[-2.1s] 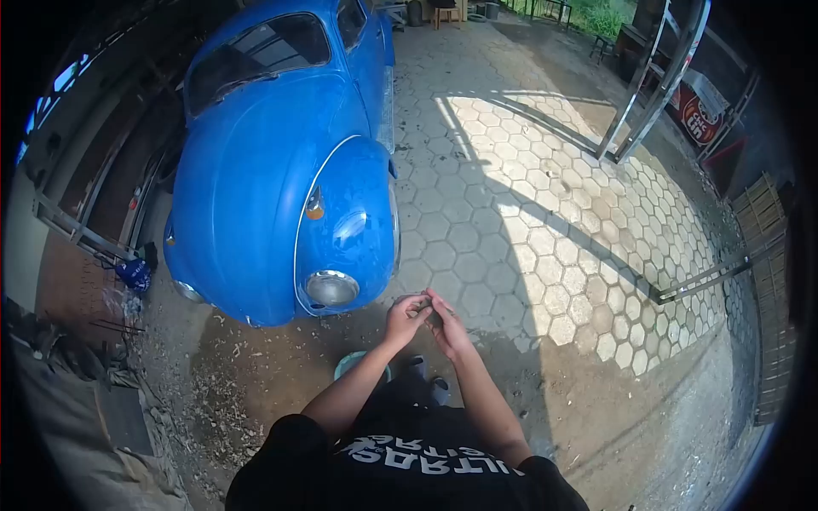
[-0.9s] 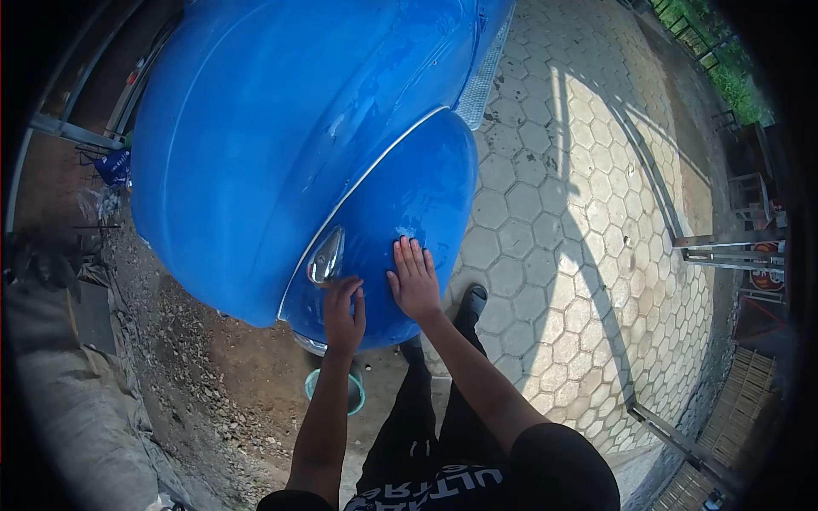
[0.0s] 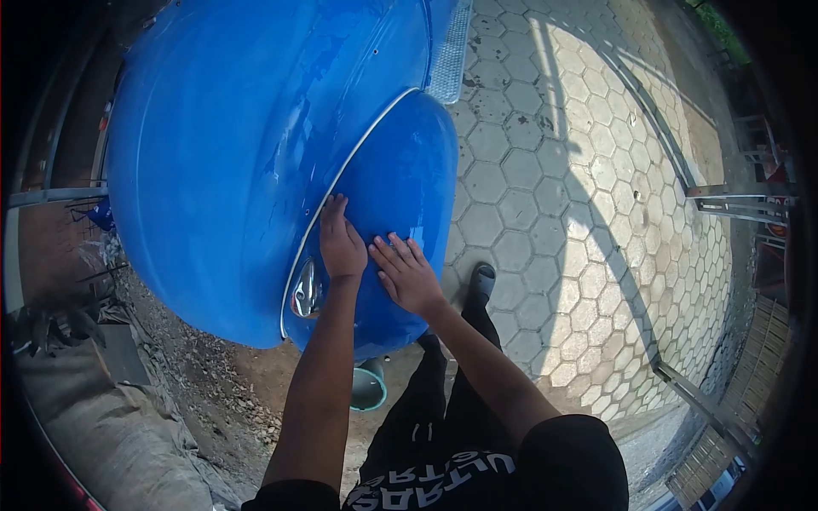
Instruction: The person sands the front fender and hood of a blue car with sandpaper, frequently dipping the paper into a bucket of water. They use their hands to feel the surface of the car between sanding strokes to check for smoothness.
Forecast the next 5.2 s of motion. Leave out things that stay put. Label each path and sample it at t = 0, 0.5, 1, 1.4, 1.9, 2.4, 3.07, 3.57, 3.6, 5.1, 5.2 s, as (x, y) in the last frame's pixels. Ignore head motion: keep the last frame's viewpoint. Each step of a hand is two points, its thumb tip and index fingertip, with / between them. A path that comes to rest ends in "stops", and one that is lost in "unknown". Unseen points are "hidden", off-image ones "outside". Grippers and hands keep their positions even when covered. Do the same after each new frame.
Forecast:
grey sandpaper sheet: hidden hidden hidden hidden hidden hidden hidden hidden hidden (341, 207) (322, 257)
left hand: (343, 218)/(344, 196) (354, 212)/(354, 191) (375, 205)/(370, 188) (401, 174)/(384, 154) (413, 176)/(401, 153) (420, 175)/(406, 149) (418, 173)/(404, 151) (416, 171)/(397, 149) (416, 171)/(397, 149) (367, 309)/(349, 286) (363, 310)/(345, 289)
right hand: (380, 273)/(373, 244) (400, 246)/(413, 217) (410, 200)/(413, 171) (408, 172)/(400, 149) (437, 174)/(443, 157) (446, 162)/(453, 154) (423, 113)/(426, 102) (406, 117)/(401, 101) (410, 108)/(407, 94) (340, 220)/(339, 188) (327, 269)/(316, 240)

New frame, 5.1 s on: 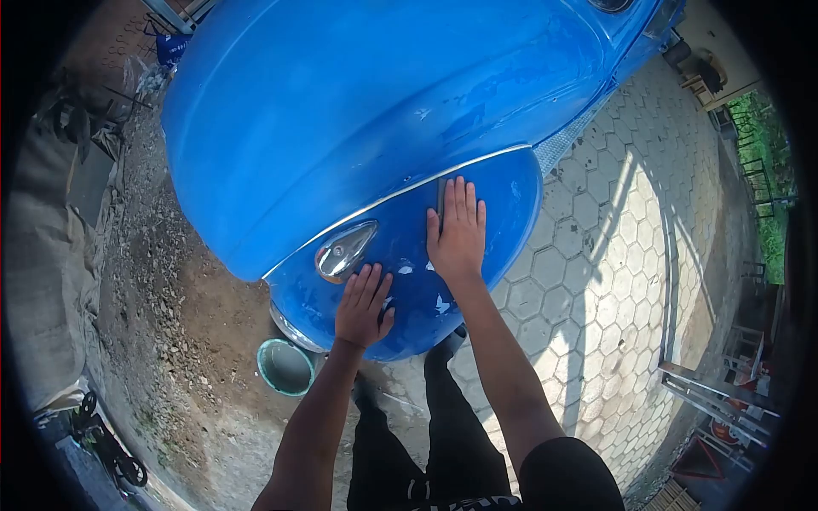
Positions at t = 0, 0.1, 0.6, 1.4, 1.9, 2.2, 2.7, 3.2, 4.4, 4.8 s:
grey sandpaper sheet: (442, 199) (392, 230) (341, 326) (269, 306) (283, 286) (293, 272) (277, 284) (266, 287) (305, 293) (318, 294)
left hand: (390, 307)/(388, 275) (388, 307)/(385, 275) (315, 332)/(304, 309) (282, 375)/(280, 366) (281, 367)/(282, 360) (281, 367)/(284, 361) (291, 361)/(296, 355) (289, 359)/(293, 354) (284, 357)/(284, 349) (292, 306)/(289, 285)
right hand: (434, 209)/(452, 181) (389, 245)/(399, 210) (341, 339)/(334, 312) (273, 316)/(265, 296) (267, 306)/(264, 291) (292, 285)/(293, 264) (280, 294)/(283, 277) (267, 300)/(270, 284) (316, 317)/(317, 289) (327, 320)/(329, 294)

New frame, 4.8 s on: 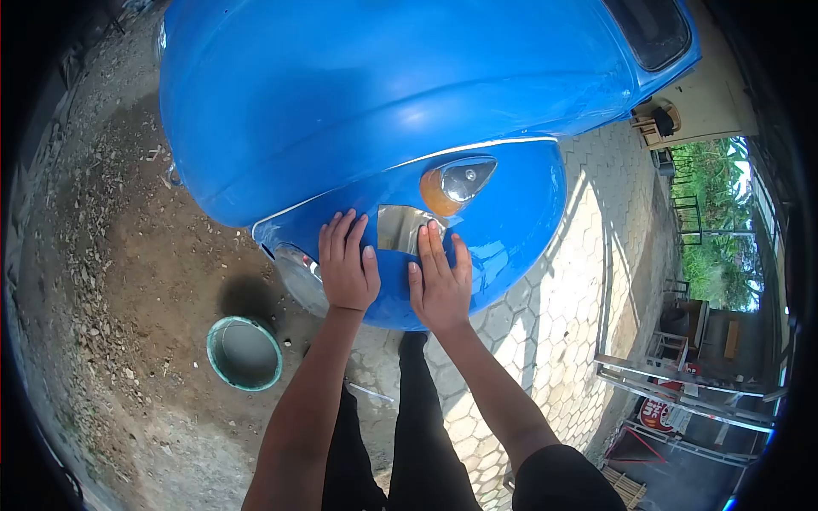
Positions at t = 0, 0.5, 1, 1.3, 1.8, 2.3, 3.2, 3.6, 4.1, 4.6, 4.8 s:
grey sandpaper sheet: (405, 229) (366, 193) (409, 236) (477, 215) (475, 261) (495, 249) (545, 242) (548, 245) (566, 209) (553, 212) (561, 195)
left hand: (368, 241)/(362, 214) (363, 247)/(341, 216) (369, 247)/(347, 220) (369, 247)/(348, 220) (371, 247)/(347, 220) (370, 244)/(346, 219) (564, 224)/(567, 207) (563, 220)/(561, 206) (580, 226)/(576, 195) (580, 225)/(568, 179) unknown
right hand: (414, 264)/(425, 229) (382, 208)/(397, 179) (433, 274)/(439, 240) (462, 243)/(486, 218) (470, 267)/(502, 244) (474, 253)/(498, 231) (553, 242)/(544, 243) (550, 243)/(550, 241) (565, 214)/(567, 206) (548, 224)/(551, 204) (566, 194)/(564, 196)

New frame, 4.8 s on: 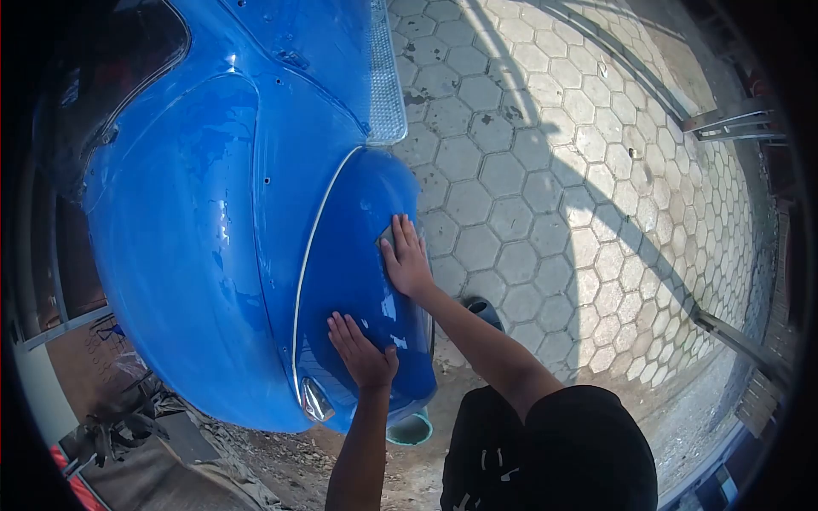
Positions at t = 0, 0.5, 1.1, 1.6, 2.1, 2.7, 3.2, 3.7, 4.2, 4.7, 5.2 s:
grey sandpaper sheet: (387, 239) (400, 308) (387, 286) (393, 238) (390, 273) (400, 380) (419, 393) (423, 396) (426, 399) (418, 395) (405, 401)
right hand: (385, 241)/(399, 216) (395, 341)/(389, 312) (387, 309)/(386, 277) (393, 240)/(398, 216) (391, 279)/(403, 250) (401, 388)/(409, 364) (409, 408)/(415, 394) (414, 404)/(424, 388) (421, 401)/(428, 386) (416, 398)/(405, 400) (409, 398)/(397, 402)

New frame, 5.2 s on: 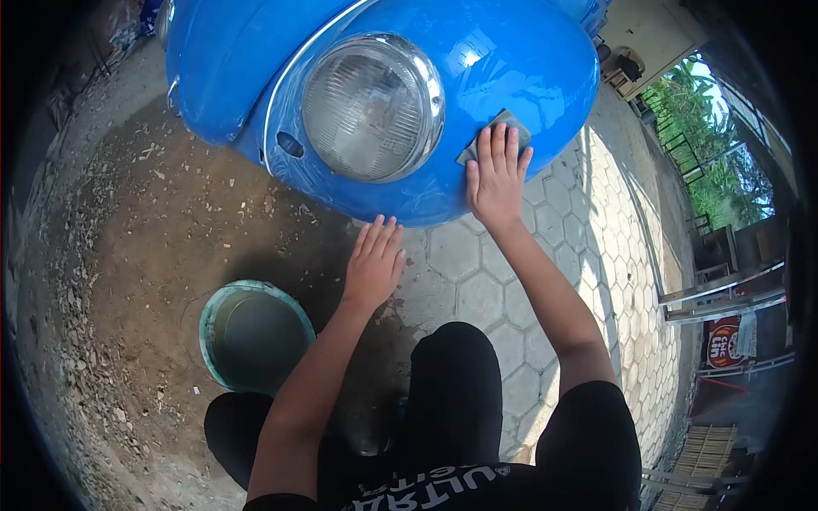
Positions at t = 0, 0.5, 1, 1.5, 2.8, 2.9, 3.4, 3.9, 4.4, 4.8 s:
grey sandpaper sheet: (496, 135) (464, 200) (437, 214) (433, 182) hidden hidden hidden (410, 184) (350, 202) (317, 189)
left hand: (402, 254)/(398, 228) (400, 245)/(393, 226) (385, 243)/(377, 229) (331, 236)/(316, 218) (249, 325)/(245, 334) (250, 322)/(246, 331) (264, 327)/(263, 329) (269, 307)/(261, 312) (286, 294)/(280, 298) (285, 291)/(281, 295)
right hand: (459, 173)/(462, 140) (444, 219)/(441, 199) (435, 227)/(416, 219) (438, 206)/(410, 196) (295, 352)/(293, 350) (288, 355)/(284, 355) (271, 331)/(257, 326) (424, 221)/(397, 201) (378, 224)/(345, 216) (341, 210)/(311, 198)

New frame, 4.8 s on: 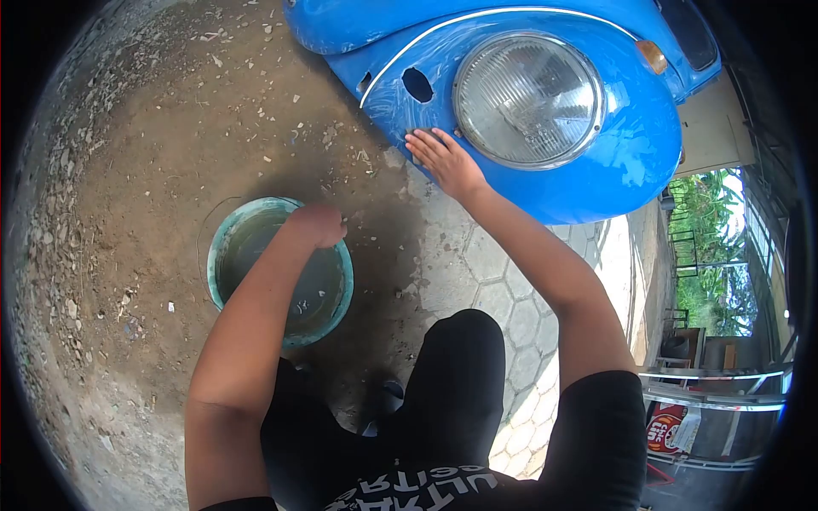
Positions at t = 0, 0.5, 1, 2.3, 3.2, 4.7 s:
grey sandpaper sheet: (419, 141) hidden hidden hidden hidden (445, 46)
left hand: (341, 228)/(330, 232) (346, 226)/(337, 224) (360, 223)/(350, 223) (357, 218)/(346, 220) (350, 213)/(340, 216) (352, 221)/(342, 219)
right hand: (433, 171)/(408, 146) (406, 143)/(386, 119) (382, 121)/(367, 96) (395, 93)/(384, 65) (427, 134)/(419, 100) (407, 85)/(433, 44)

